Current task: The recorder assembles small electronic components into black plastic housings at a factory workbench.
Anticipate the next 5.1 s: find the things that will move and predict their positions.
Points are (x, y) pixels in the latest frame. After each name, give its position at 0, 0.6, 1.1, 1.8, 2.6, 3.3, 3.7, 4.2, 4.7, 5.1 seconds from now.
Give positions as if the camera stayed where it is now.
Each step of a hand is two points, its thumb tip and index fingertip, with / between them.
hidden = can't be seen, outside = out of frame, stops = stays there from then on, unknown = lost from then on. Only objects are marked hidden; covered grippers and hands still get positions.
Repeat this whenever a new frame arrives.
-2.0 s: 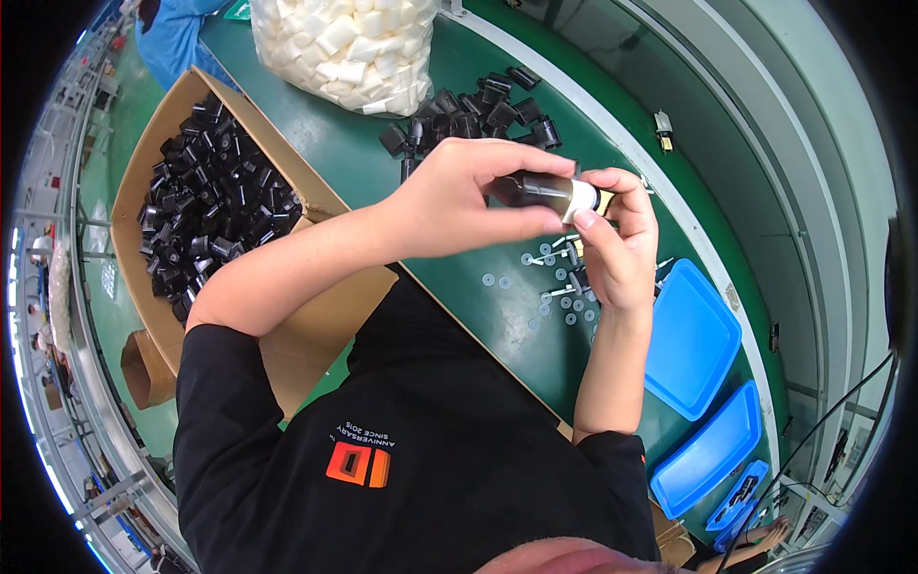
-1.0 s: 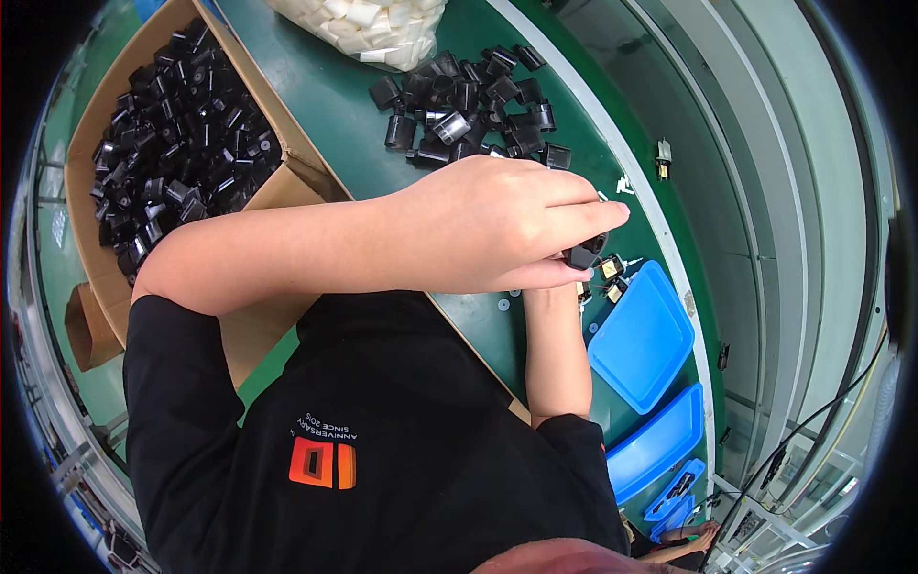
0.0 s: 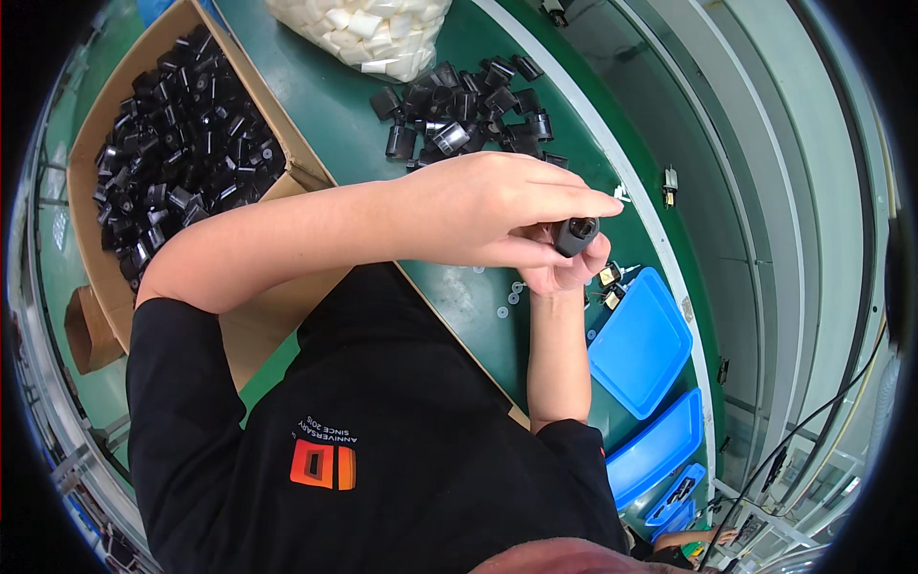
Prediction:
dark translucent plastic housing: (574, 235) (575, 197) (583, 201) (550, 190) (555, 197) (583, 241) (582, 245) (584, 248) (575, 232) (566, 197)
electronic core with white foam: hidden hidden (548, 178) (526, 171) hidden hidden hidden hidden hidden hidden
left hand: (558, 260)/(605, 211) (536, 211)/(604, 160) (526, 197)/(591, 147) (518, 202)/(567, 165) (540, 222)/(604, 180) (571, 262)/(618, 217) (567, 264)/(615, 221) (564, 256)/(613, 222) (555, 250)/(601, 211) (537, 211)/(589, 176)
right hand: (599, 235)/(577, 195) (555, 224)/(570, 154) (601, 230)/(564, 156) (554, 215)/(560, 158) (554, 202)/(572, 147) (592, 206)/(557, 175) (590, 211)/(557, 181) (592, 213)/(562, 184) (593, 215)/(573, 168) (588, 210)/(586, 149)

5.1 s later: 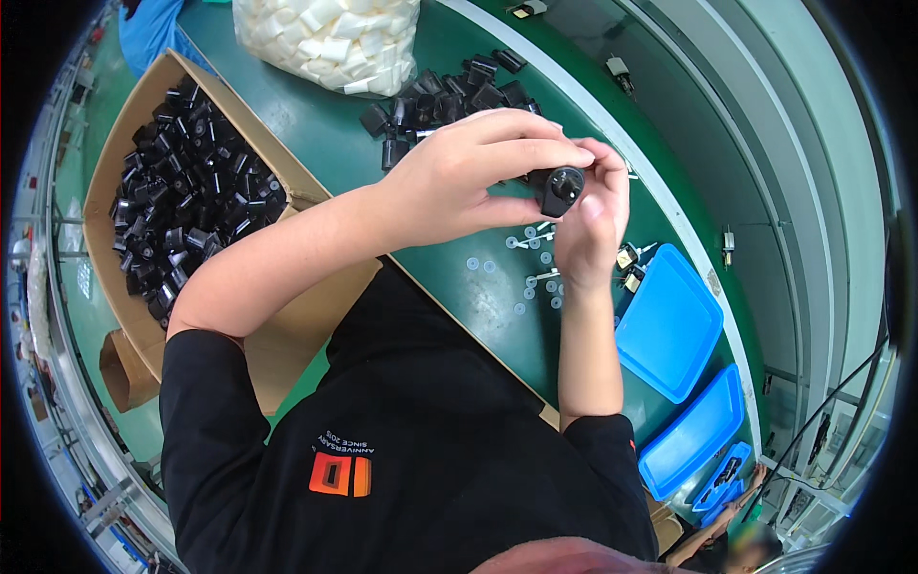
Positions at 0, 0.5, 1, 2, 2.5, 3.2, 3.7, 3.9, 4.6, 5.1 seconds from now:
dark translucent plastic housing: (559, 189) (587, 194) (589, 217) hidden hidden hidden hidden hidden hidden (738, 284)
electronic core with white foam: (620, 73) (620, 73) (620, 73) (620, 73) (598, 113) (649, 314) (728, 221) (734, 245) (292, 351) (530, 309)
dark translucent plastic housing: hidden hidden hidden hidden (218, 237) (196, 209) (310, 158) (430, 119) hidden hidden
left hand: (531, 209)/(577, 165) (554, 238)/(553, 111) (538, 248)/(548, 155) (220, 216)/(219, 204) (216, 257)/(219, 228) (201, 227)/(190, 200) (311, 174)/(323, 139) (421, 131)/(439, 98) (212, 247)/(222, 227) (208, 253)/(207, 231)
right hand: (583, 200)/(577, 135) (583, 231)/(566, 139) (574, 250)/(569, 160) (696, 136)/(702, 135) (672, 118)/(684, 117) (721, 236)/(714, 194) (723, 208)/(717, 170) (728, 217)/(725, 179) (696, 201)/(687, 170) (695, 204)/(687, 174)

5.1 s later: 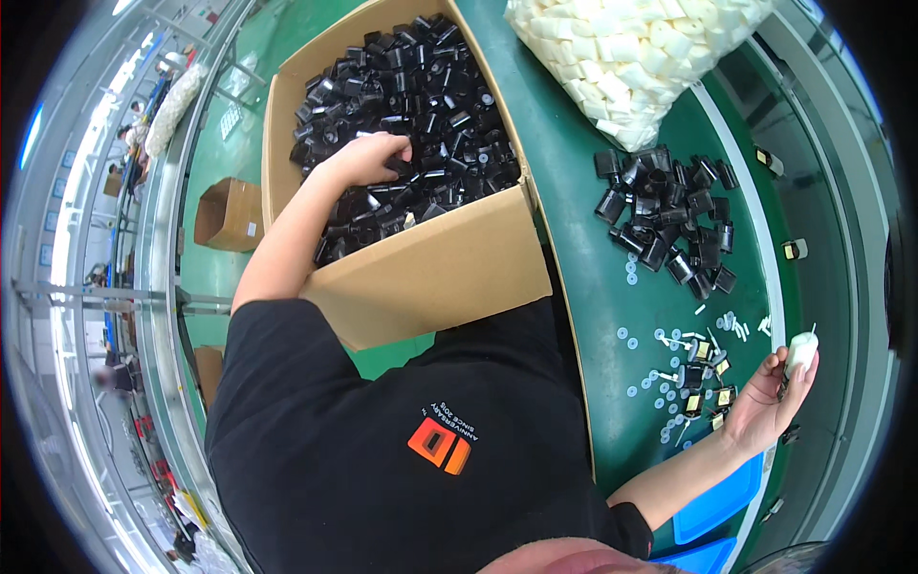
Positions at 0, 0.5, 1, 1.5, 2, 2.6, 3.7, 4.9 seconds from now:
electronic core with white foam: (798, 360) (789, 357) (738, 367) (736, 369) (737, 338) (731, 326) hidden hidden
dark translucent plastic housing: (397, 164) (433, 154) (687, 264) (703, 323) (708, 301) (711, 306) (714, 358) (718, 344)
left hand: (390, 175)/(401, 157) (435, 167)/(440, 142) (656, 288)/(707, 246) (685, 335)/(736, 320) (693, 315)/(739, 292) (698, 328)/(733, 299) (698, 360)/(751, 330) (695, 353)/(751, 319)
right hand: (802, 374)/(808, 347) (791, 372)/(803, 348) (728, 381)/(755, 349) (721, 364)/(746, 350) (722, 334)/(743, 321) (727, 333)/(737, 305) (721, 335)/(706, 296) (734, 334)/(727, 308)

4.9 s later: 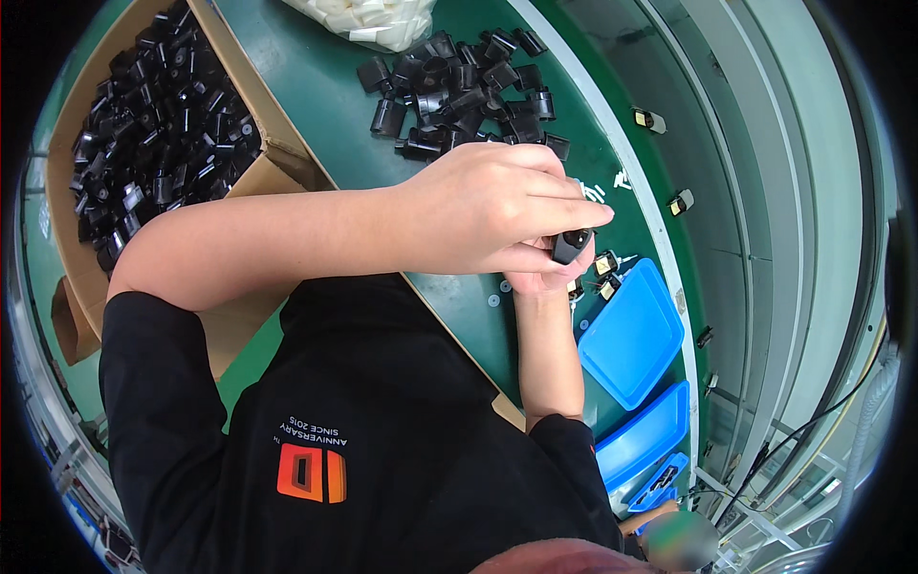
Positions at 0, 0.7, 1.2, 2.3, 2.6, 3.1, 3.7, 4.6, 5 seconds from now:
electronic core with white foam: hidden (529, 174) (523, 194) hidden hidden hidden hidden hidden hidden
dark translucent plastic housing: (571, 245) (643, 231) (615, 202) (653, 218) (641, 221) (707, 245) (712, 263) (727, 334) (727, 334)
electronic core with white foam: (650, 121) (650, 121) (650, 121) (650, 121) (650, 121) (650, 121) (658, 178) (662, 262) (663, 266)
dark translucent plastic housing: hidden hidden hidden hidden hidden hidden hidden (177, 167) (211, 121)
left hand: (543, 265)/(606, 213) (527, 204)/(573, 136) (532, 237)/(564, 161) (535, 183)/(524, 174) (522, 170)/(525, 166) (519, 182)/(551, 158) (185, 79)/(187, 64) (182, 183)/(188, 149) (199, 140)/(250, 77)
right hand: (588, 224)/(571, 197) (604, 225)/(560, 148) (578, 240)/(553, 167) (560, 212)/(584, 181) (585, 218)/(604, 193) (689, 243)/(691, 248) (682, 196)/(690, 194) (662, 270)/(679, 244) (653, 272)/(678, 236)

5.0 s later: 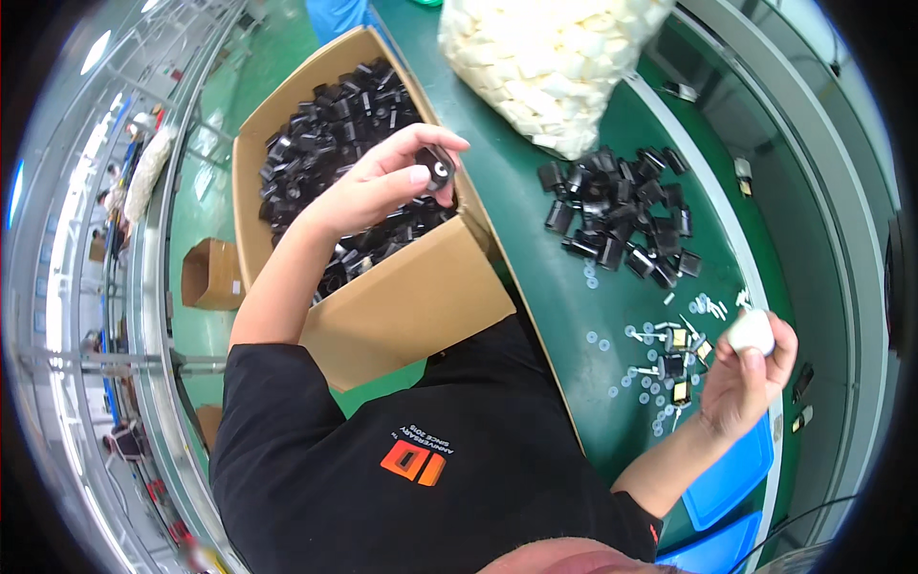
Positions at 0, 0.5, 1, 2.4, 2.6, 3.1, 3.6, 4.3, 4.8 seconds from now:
electronic core with white foam: (749, 336) (765, 316) (768, 310) (678, 325) (677, 316) (688, 307) (687, 322) (674, 306) (663, 304)
dark translucent plastic housing: (435, 166) (625, 190) hidden hidden hidden hidden hidden hidden hidden
dark translucent plastic housing: hidden hidden hidden (534, 211) (631, 294) (641, 270) (630, 276) (631, 284) (628, 287)
left hand: (428, 175)/(464, 147) (623, 210)/(628, 181) (341, 127)/(340, 118) (524, 216)/(552, 187) (620, 302)/(662, 277) (639, 304)/(667, 259) (629, 308)/(663, 267) (639, 319)/(662, 270) (629, 316)/(660, 268)
right hand: (746, 354)/(769, 321) (766, 336)/(783, 307) (773, 323)/(779, 297) (695, 346)/(698, 298) (696, 336)/(693, 293) (689, 316)/(703, 289) (672, 324)/(696, 304) (660, 306)/(680, 288) (648, 303)/(663, 283)

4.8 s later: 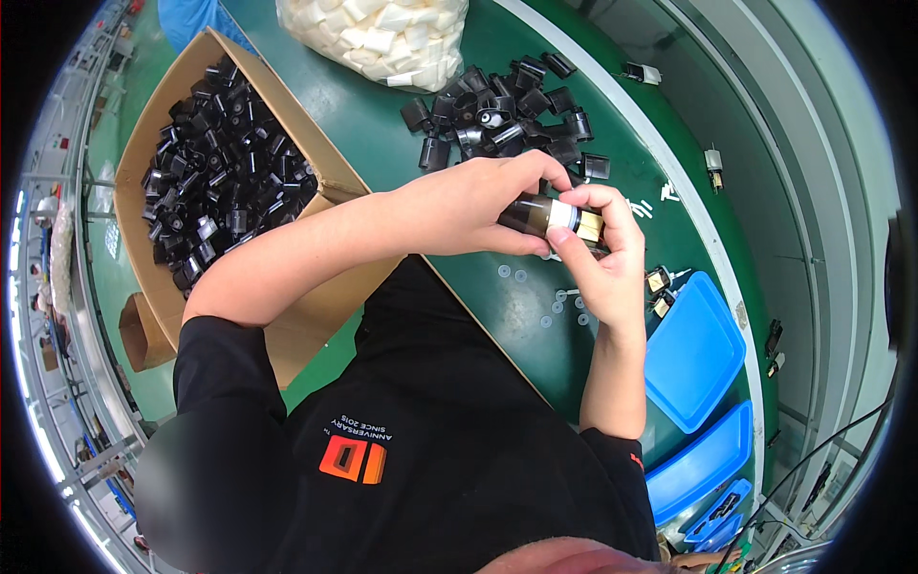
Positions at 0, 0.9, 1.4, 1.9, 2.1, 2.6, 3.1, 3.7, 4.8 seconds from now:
electronic core with white foam: (577, 222) hidden hidden (543, 174) (549, 177) hidden hidden hidden hidden
dark translucent plastic housing: (526, 215) (584, 259) (558, 227) (566, 198) (568, 208) (689, 152) hidden hidden (772, 262)
electronic core with white foam: (641, 73) (641, 73) (641, 73) (641, 73) (641, 73) (641, 73) (700, 143) (703, 126) (712, 236)
left hand: (536, 247)/(560, 185) (581, 292)/(617, 223) (557, 252)/(603, 192) (567, 260)/(559, 149) (564, 261)/(572, 151) (528, 239)/(541, 106) (209, 152)/(203, 125) (221, 214)/(218, 188) (537, 160)/(558, 99)
right hand: (555, 228)/(567, 202) (598, 226)/(557, 189) (567, 244)/(568, 167) (590, 223)/(554, 164) (590, 234)/(557, 169) (679, 168)/(695, 145) (711, 134)/(724, 133) (737, 130)/(720, 115) (633, 206)/(654, 159)

